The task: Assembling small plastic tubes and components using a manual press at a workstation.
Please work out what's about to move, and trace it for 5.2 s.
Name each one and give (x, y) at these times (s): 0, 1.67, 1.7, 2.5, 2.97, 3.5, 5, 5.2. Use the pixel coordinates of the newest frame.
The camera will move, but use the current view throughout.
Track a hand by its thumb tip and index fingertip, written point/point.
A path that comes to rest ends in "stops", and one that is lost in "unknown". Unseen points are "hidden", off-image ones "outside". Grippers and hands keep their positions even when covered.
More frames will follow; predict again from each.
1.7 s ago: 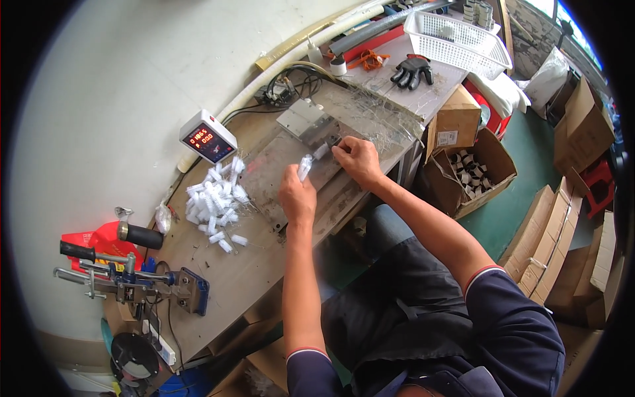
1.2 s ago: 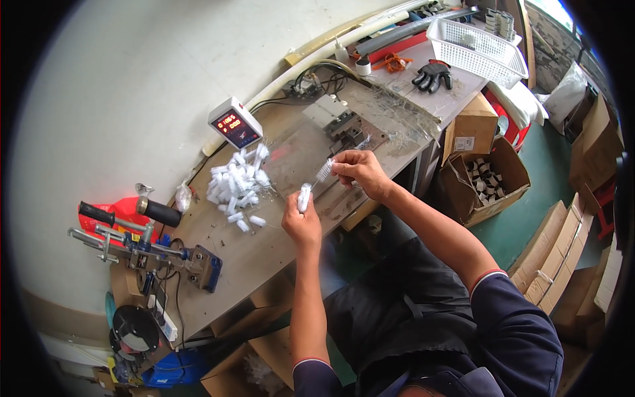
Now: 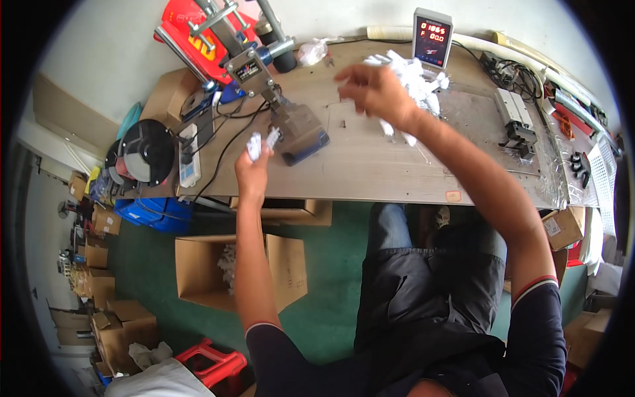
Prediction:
bunch of small white brushes: (255, 147) (262, 129) (262, 129) (239, 162) (228, 261) hidden hidden hidden
small white wire brush: (272, 138) (273, 123) (273, 123) (252, 153) hidden hidden hidden hidden
press lever with black grip: hidden (317, 108) (318, 107) hidden hidden outside stops
small white wire brush: hidden hidden hidden hidden (403, 127) (450, 130) (516, 145) (514, 145)
left hand: (264, 148)/(265, 146) (269, 130)/(269, 126) (269, 130)/(269, 125) (247, 162)/(247, 153) (236, 262)/(227, 257) (276, 242)/(270, 233) (469, 124)/(470, 118) (475, 128)/(475, 122)
right hand: (340, 92)/(337, 84) (333, 140)/(322, 140) (333, 141)/(322, 140) (373, 132)/(368, 102) (416, 143)/(421, 144) (458, 149)/(459, 151) (515, 159)/(516, 164) (515, 159)/(515, 164)

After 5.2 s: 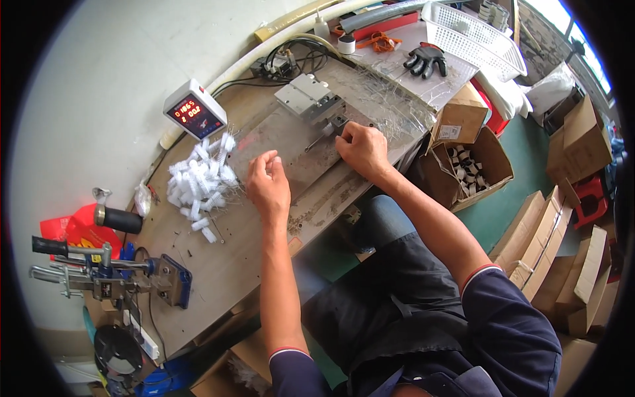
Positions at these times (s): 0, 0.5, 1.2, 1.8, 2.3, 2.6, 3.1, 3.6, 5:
press lever with black grip: (50, 246) (50, 246) (50, 246) (50, 246) hidden hidden hidden (147, 288) (49, 248)
small white wire brush: (328, 130) (327, 131) (329, 141) (268, 207) (163, 287) (160, 281) (160, 273) hidden (193, 240)
left hand: (276, 159)/(274, 153) (310, 147)/(305, 146) (304, 158)/(301, 159) (260, 218)/(255, 213) (164, 295)/(161, 290) (160, 283)/(156, 277) (160, 284)/(158, 279) (161, 284)/(160, 281) (198, 248)/(193, 245)
right hand: (341, 140)/(347, 141) (338, 139)/(345, 140) (342, 136)/(335, 134) (280, 191)/(276, 189) (166, 229)/(168, 224) (63, 239)/(70, 218) (51, 276)/(66, 267) (179, 291)/(171, 299) (247, 211)/(243, 210)

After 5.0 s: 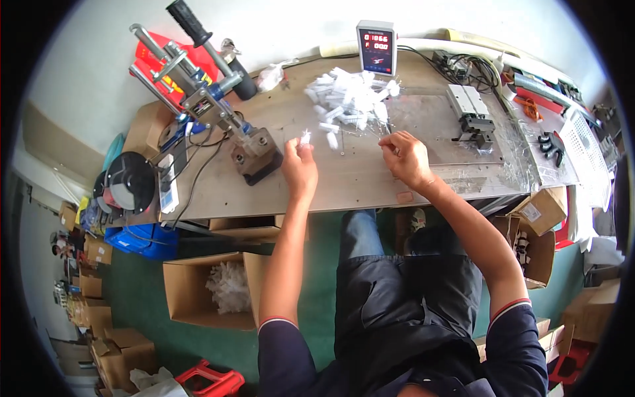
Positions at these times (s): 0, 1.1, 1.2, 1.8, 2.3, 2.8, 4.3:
small white wire brush: (306, 138) (329, 134) (329, 135) (326, 139) (317, 137) (426, 124) (420, 124)
small white wire brush: hidden (353, 121) (362, 126) (362, 127) (463, 145) (468, 142) hidden
left hand: (306, 146)/(302, 142) (328, 142)/(323, 138) (327, 142)/(322, 138) (326, 144)/(320, 139) (327, 136)/(322, 127) (432, 124)/(431, 114) (428, 126)/(424, 119)
right hand: (384, 148)/(381, 144) (368, 137)/(369, 136) (379, 143)/(380, 142) (376, 142)/(375, 140) (465, 159)/(466, 163) (473, 156)/(474, 161) (459, 141)/(460, 145)

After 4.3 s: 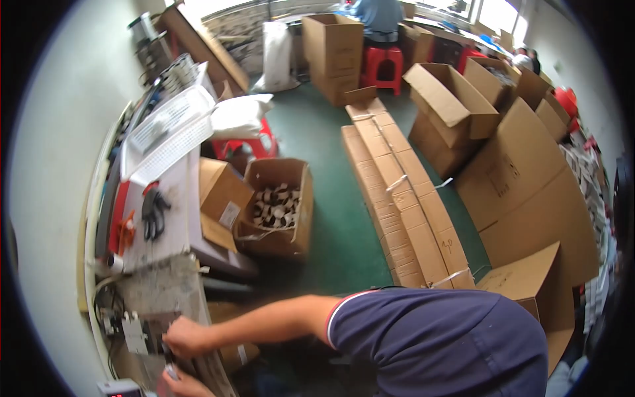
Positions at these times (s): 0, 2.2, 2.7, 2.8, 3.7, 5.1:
small white wire brush: (173, 373) hidden hidden hidden hidden outside
left hand: (172, 367)/(168, 368) (183, 362)/(181, 362) (186, 357)/(177, 353) (187, 356)/(179, 353) (186, 358)/(185, 360) outside
right hand: (175, 348)/(179, 344) (178, 344)/(173, 343) (171, 350)/(171, 346) (172, 351)/(172, 347) (176, 355)/(176, 353) (187, 343)/(182, 342)

